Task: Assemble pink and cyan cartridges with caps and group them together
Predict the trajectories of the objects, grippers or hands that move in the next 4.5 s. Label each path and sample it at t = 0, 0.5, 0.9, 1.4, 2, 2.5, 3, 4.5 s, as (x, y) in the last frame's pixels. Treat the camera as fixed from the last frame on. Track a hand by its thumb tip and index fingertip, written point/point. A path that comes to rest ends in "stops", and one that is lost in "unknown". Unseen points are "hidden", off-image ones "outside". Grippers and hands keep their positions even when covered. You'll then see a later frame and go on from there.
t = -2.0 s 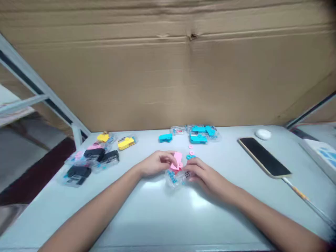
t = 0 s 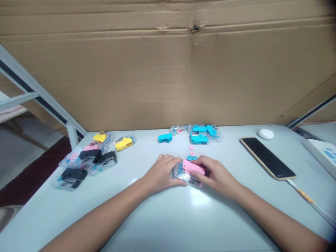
pink plastic cover: (193, 168) (194, 170) (192, 173) (188, 173) (188, 173) (187, 173) (190, 172) (192, 177)
clear cartridge: (186, 176) (188, 178) (187, 183) (182, 182) (182, 180) (185, 181) (187, 177) (188, 172)
left hand: (188, 188)/(185, 163) (189, 190)/(188, 160) (189, 195)/(189, 168) (188, 198)/(188, 175) (191, 197)/(189, 171) (191, 194)/(187, 173) (190, 190)/(185, 169) (190, 189)/(188, 166)
right hand: (193, 171)/(192, 169) (194, 173)/(195, 174) (193, 177)/(194, 180) (195, 179)/(194, 182) (192, 177)/(192, 178) (190, 178)/(191, 178) (193, 187)/(190, 173) (192, 190)/(186, 163)

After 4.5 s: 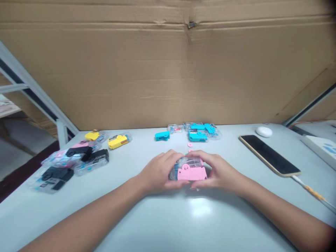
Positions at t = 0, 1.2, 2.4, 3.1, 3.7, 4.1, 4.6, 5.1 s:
pink plastic cover: (191, 174) (190, 178) (193, 185) (192, 183) (190, 181) (192, 181) (192, 180) (193, 184)
clear cartridge: (187, 168) (186, 171) (189, 177) (185, 177) (182, 176) (184, 176) (188, 173) (191, 177)
small pink round cap: (190, 150) (190, 150) (190, 154) (187, 175) (185, 172) (186, 173) (188, 174) hidden
left hand: (190, 186)/(187, 161) (189, 186)/(183, 170) (189, 197)/(191, 171) (189, 192)/(189, 172) (190, 189)/(187, 171) (190, 190)/(187, 171) (189, 191)/(189, 169) (189, 191)/(199, 176)
right hand: (192, 188)/(185, 158) (200, 152)/(193, 147) (190, 154)/(190, 155) (188, 171)/(190, 175) (188, 171)/(190, 172) (191, 173)/(185, 175) (200, 161)/(192, 162) (195, 150)/(193, 151)

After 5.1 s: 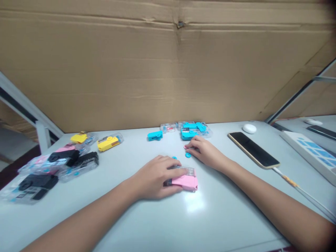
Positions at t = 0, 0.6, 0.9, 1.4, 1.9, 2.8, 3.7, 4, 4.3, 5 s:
pink plastic cover: (185, 182) (181, 164) (173, 148) (172, 150) (175, 152) (178, 156) (178, 156) (178, 156) (176, 153) (189, 139)
clear cartridge: (184, 175) (175, 168) (169, 161) (170, 165) (174, 164) (176, 165) (176, 166) (176, 166) (177, 165) (188, 146)
small pink round cap: (185, 147) (190, 142) (178, 157) hidden hidden hidden hidden hidden hidden (188, 142)
left hand: (182, 189)/(191, 173) (177, 173)/(175, 173) (167, 146)/(170, 163) (175, 155)/(175, 167) (178, 158)/(179, 166) (180, 162)/(180, 170) (180, 163)/(179, 167) (179, 163)/(178, 167) (178, 157)/(177, 168) (169, 137)/(170, 129)
right hand: (188, 149)/(186, 150) (195, 145)/(189, 144) (189, 166)/(180, 162) (183, 166)/(176, 165) (184, 158)/(185, 153) (181, 163)/(181, 149) (181, 161)/(184, 153) (180, 159)/(183, 151) (180, 179)/(176, 147) (192, 153)/(189, 136)

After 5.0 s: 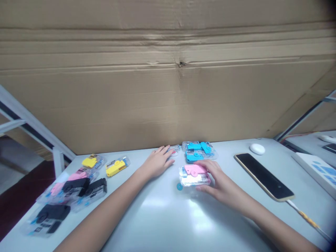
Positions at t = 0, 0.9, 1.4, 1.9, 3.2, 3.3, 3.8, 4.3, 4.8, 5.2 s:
pink plastic cover: (195, 169) (173, 146) (177, 147) stops
clear cartridge: (194, 177) (171, 150) (175, 150) stops
cyan plastic cover: hidden (160, 184) (153, 187) (152, 180) (172, 192) (169, 194) (166, 191) (189, 200) (190, 215) (175, 192)
clear cartridge: (175, 150) (173, 174) (172, 175) (178, 165) (179, 180) (176, 182) (171, 179) (186, 187) (185, 203) (171, 187)
left hand: (175, 162)/(175, 152) (169, 185)/(174, 175) (158, 192)/(159, 176) (153, 180)/(154, 176) (171, 184)/(165, 173) (169, 189)/(165, 178) (160, 184)/(160, 188) (189, 212)/(176, 169) (188, 229)/(186, 197) (177, 204)/(169, 183)
right hand: (198, 185)/(195, 166) (176, 153)/(170, 147) (173, 172)/(170, 162) (175, 175)/(177, 161) (176, 193)/(174, 189) (173, 194)/(170, 188) (167, 193)/(166, 180) (193, 191)/(183, 192) (193, 184)/(183, 198) (199, 188)/(196, 178)

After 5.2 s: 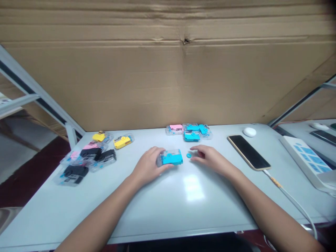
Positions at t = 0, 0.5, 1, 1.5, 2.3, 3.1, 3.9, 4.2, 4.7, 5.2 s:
cyan plastic cover: (172, 160) (182, 176) (181, 176) (177, 175) (176, 175) (181, 173) (171, 155) (172, 154) stops
clear cartridge: (169, 156) (179, 171) (175, 172) (173, 172) (174, 172) (178, 169) (168, 164) (169, 164) (171, 161) (173, 159)
small cyan round cap: (189, 155) (187, 156) (180, 170) (178, 169) hidden (178, 168) hidden hidden hidden hidden
left hand: (174, 166)/(168, 153) (183, 183)/(178, 168) (183, 184)/(177, 167) (183, 183)/(176, 167) (180, 181)/(176, 167) (181, 182)/(175, 168) (167, 154)/(165, 165) (167, 154)/(166, 164) (175, 163)/(172, 159) (173, 161)/(171, 159)
right hand: (193, 158)/(190, 151) (187, 160)/(186, 157) (181, 172)/(179, 171) (184, 174)/(181, 175) (178, 185)/(187, 185) (179, 157)/(176, 160) (178, 160)/(177, 161) (175, 160)/(176, 161) (176, 157)/(177, 159) (176, 157)/(181, 151)

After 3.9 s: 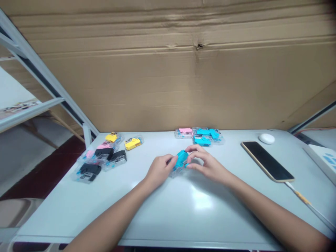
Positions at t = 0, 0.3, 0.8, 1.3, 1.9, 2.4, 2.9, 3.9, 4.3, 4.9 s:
cyan plastic cover: (181, 159) (182, 157) (182, 156) (181, 155) (181, 156) (183, 157) (183, 157) (184, 156) (185, 154) (184, 152)
clear cartridge: (178, 168) (179, 168) (182, 164) (184, 163) (184, 164) (184, 164) (184, 165) (183, 163) (184, 161) (185, 158)
small cyan round cap: (186, 165) (184, 163) (183, 162) hidden hidden hidden hidden (183, 162) (184, 159) (182, 156)
left hand: (177, 158)/(175, 169) (178, 157)/(176, 167) (185, 167)/(182, 163) (184, 165)/(181, 163) (184, 164)/(182, 162) (184, 164)/(183, 163) (184, 165)/(182, 164) (185, 169)/(181, 156) (184, 170)/(180, 153) (183, 166)/(180, 152)
right hand: (189, 164)/(188, 165) (185, 163)/(187, 165) (187, 161)/(188, 163) (187, 161)/(192, 155) (187, 161)/(191, 154) (186, 162)/(187, 149) (186, 163)/(187, 150) (187, 160)/(190, 148) (187, 159)/(190, 148) (187, 162)/(190, 144)

